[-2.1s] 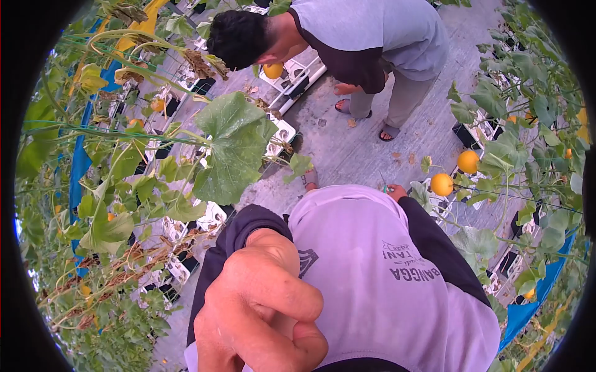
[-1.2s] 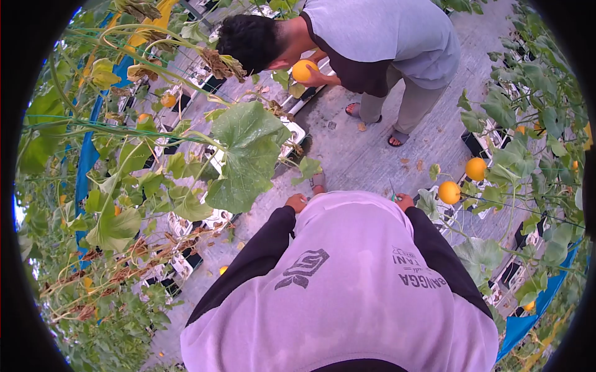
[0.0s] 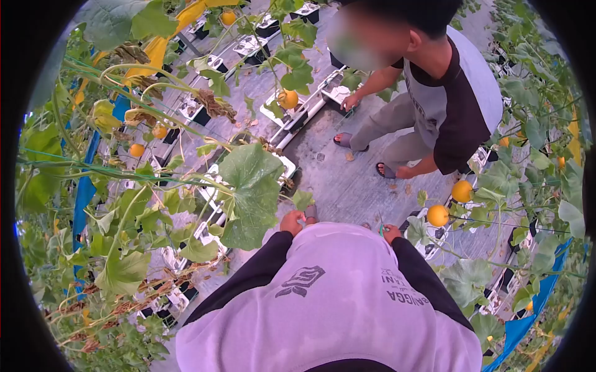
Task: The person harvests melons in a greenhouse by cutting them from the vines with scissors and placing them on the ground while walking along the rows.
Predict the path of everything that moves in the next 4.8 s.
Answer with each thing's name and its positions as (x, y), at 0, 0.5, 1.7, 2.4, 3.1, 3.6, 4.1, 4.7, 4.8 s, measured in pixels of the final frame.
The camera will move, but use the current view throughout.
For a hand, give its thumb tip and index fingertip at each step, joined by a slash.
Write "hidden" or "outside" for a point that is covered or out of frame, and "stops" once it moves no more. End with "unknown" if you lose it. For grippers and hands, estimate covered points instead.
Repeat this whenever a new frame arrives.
green-handled scissors: (382, 228) (382, 230) (367, 206) (293, 135) (192, 52) (141, 54) (116, 58) (148, 126) (144, 131)
left hand: (297, 224)/(303, 220) (314, 214)/(314, 210) (299, 289)/(301, 288) (304, 214)/(305, 213) (249, 138)/(253, 134) unknown
right hand: (378, 229)/(383, 227) (377, 233)/(383, 229) (360, 204)/(359, 197) (219, 209)/(207, 198) (181, 61)/(191, 49) unknown

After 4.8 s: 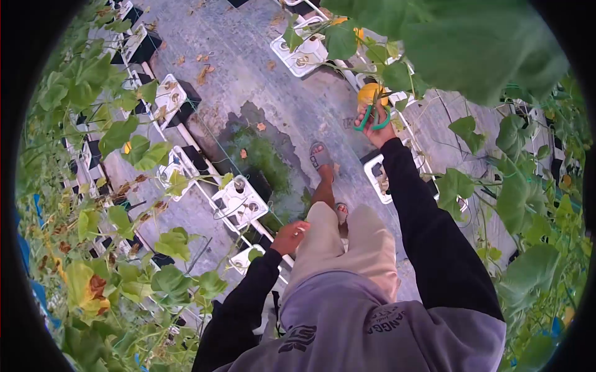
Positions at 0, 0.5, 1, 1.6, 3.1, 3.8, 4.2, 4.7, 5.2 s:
green-handled scissors: (374, 112) (378, 135) (403, 169) (411, 163) (284, 201) (280, 170) (248, 163) (291, 193) (292, 254)
yellow melon: (372, 96) (376, 100) (396, 124) (397, 149) (262, 203) (287, 195) (271, 198) (255, 228) (284, 290)
left hand: (302, 233)/(308, 225) (361, 96)/(360, 88) (409, 123)/(407, 123) (394, 160)/(390, 163) (263, 223)/(267, 227) (313, 241)/(313, 241) (286, 210)/(254, 205) (252, 257)/(254, 222) (294, 305)/(283, 279)
right hand: (380, 103)/(365, 108) (372, 129)/(374, 131) (398, 164)/(405, 165) (405, 167)/(411, 161) (287, 206)/(289, 197) (271, 171)/(270, 181) (247, 165)/(245, 169) (292, 204)/(288, 196) (304, 264)/(292, 258)

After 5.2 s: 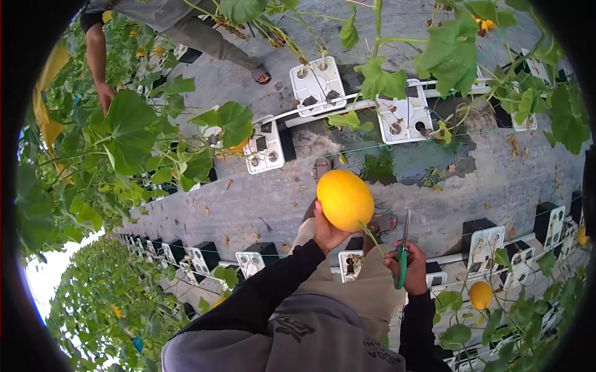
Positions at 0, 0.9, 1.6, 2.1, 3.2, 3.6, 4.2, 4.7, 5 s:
green-handled scissors: (403, 253) (302, 132) (329, 208) (369, 222) (193, 269) (188, 290) (189, 318) (187, 314) (181, 289)
yellow melon: (345, 200) (271, 93) (268, 64) (268, 64) hidden hidden hidden hidden hidden
left hand: (314, 201)/(349, 191) (268, 91)/(273, 98) (280, 90)/(279, 87) (268, 262)/(270, 254) (207, 305)/(212, 309) (204, 297)/(206, 296) (196, 320)/(194, 322) (190, 331)/(193, 334) (183, 328)/(183, 325)
right hand: (387, 260)/(395, 245) (292, 136)/(298, 134) (321, 209)/(328, 206) (358, 218)/(362, 215) (194, 274)/(193, 266) (189, 295)/(188, 291) (189, 319)/(190, 318) (185, 313)/(187, 314) (183, 296)/(184, 294)

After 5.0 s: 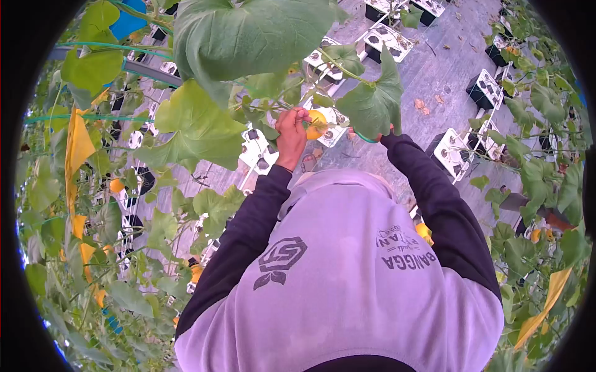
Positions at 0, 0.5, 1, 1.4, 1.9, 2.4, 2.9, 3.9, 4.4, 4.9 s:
green-handled scissors: (363, 136) (381, 160) (415, 135) (392, 121) (327, 182) (320, 183) (341, 184) (440, 193) (377, 280) (290, 302)
yellow melon: (314, 125) (342, 190) (349, 137) (301, 141) (281, 172) (287, 176) (305, 169) (334, 155) (356, 184) (297, 253)
left hand: (302, 112)/(306, 114) (257, 37)/(271, 40) (384, 166)/(356, 140) (270, 160)/(318, 132) (230, 190)/(265, 155) (239, 189)/(269, 167) (268, 183)/(294, 162) (368, 162)/(376, 158) (396, 199)/(385, 203) (331, 216)/(331, 207)
right hand: (353, 129)/(355, 118) (401, 163)/(361, 165) (415, 141)/(397, 133) (403, 133)/(380, 121) (333, 180)/(321, 188) (326, 172)/(312, 188) (349, 167)/(330, 191) (432, 204)/(441, 190) (369, 277)/(378, 271) (293, 299)/(295, 299)

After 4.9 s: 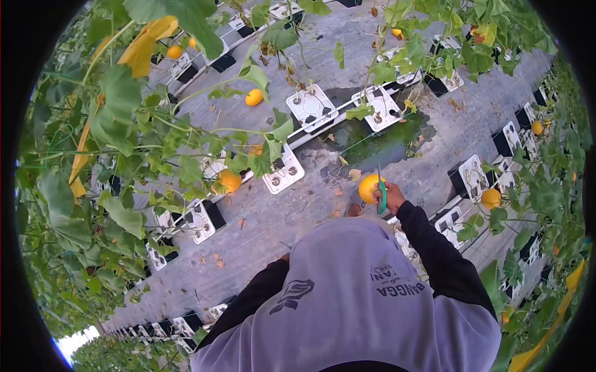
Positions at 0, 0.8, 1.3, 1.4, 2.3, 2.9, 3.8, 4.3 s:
green-handled scissors: (381, 187) (322, 121) (272, 84) (272, 83) (293, 116) (368, 251) (415, 217) (468, 195)
yellow melon: (371, 189) (327, 167) (282, 117) (283, 112) (289, 84) stops
left hand: (304, 257)/(303, 258) (323, 168)/(307, 159) (309, 149)/(303, 147) (309, 146)/(303, 144) (304, 151)/(300, 150) (304, 183)/(304, 177) (352, 138)/(353, 138) (440, 123)/(436, 124)
right hand: (373, 193)/(374, 186) (319, 125)/(319, 122) (268, 87)/(270, 86) (268, 86)/(270, 85) (290, 118)/(292, 114) (363, 244)/(363, 245) (411, 210)/(412, 208) (466, 190)/(468, 193)

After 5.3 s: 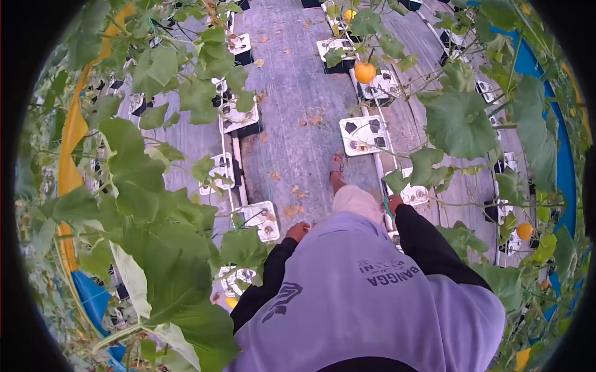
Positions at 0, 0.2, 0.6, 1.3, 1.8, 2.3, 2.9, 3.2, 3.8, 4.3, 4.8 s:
green-handled scissors: (387, 206) (369, 159) (331, 102) (332, 78) (321, 74) (322, 98) (323, 125) (319, 69) (262, 176) (283, 220) (304, 301)
left hand: (309, 229)/(308, 227) (292, 197)/(293, 194) (280, 113)/(285, 108) (274, 62)/(277, 59) (268, 67)/(270, 67) (288, 65)/(287, 66) (295, 50)/(298, 51) (271, 41)/(275, 46) (333, 113)/(330, 116) (361, 210)/(359, 210) (381, 316)/(381, 318)
right hand: (378, 204)/(385, 199) (362, 160)/(369, 154) (333, 102)/(332, 99) (327, 80)/(335, 78) (314, 73)/(325, 73) (331, 143)/(333, 149) (321, 118)/(323, 124) (315, 68)/(324, 72) (267, 176)/(264, 181) (286, 217)/(285, 220) (312, 300)/(305, 304)

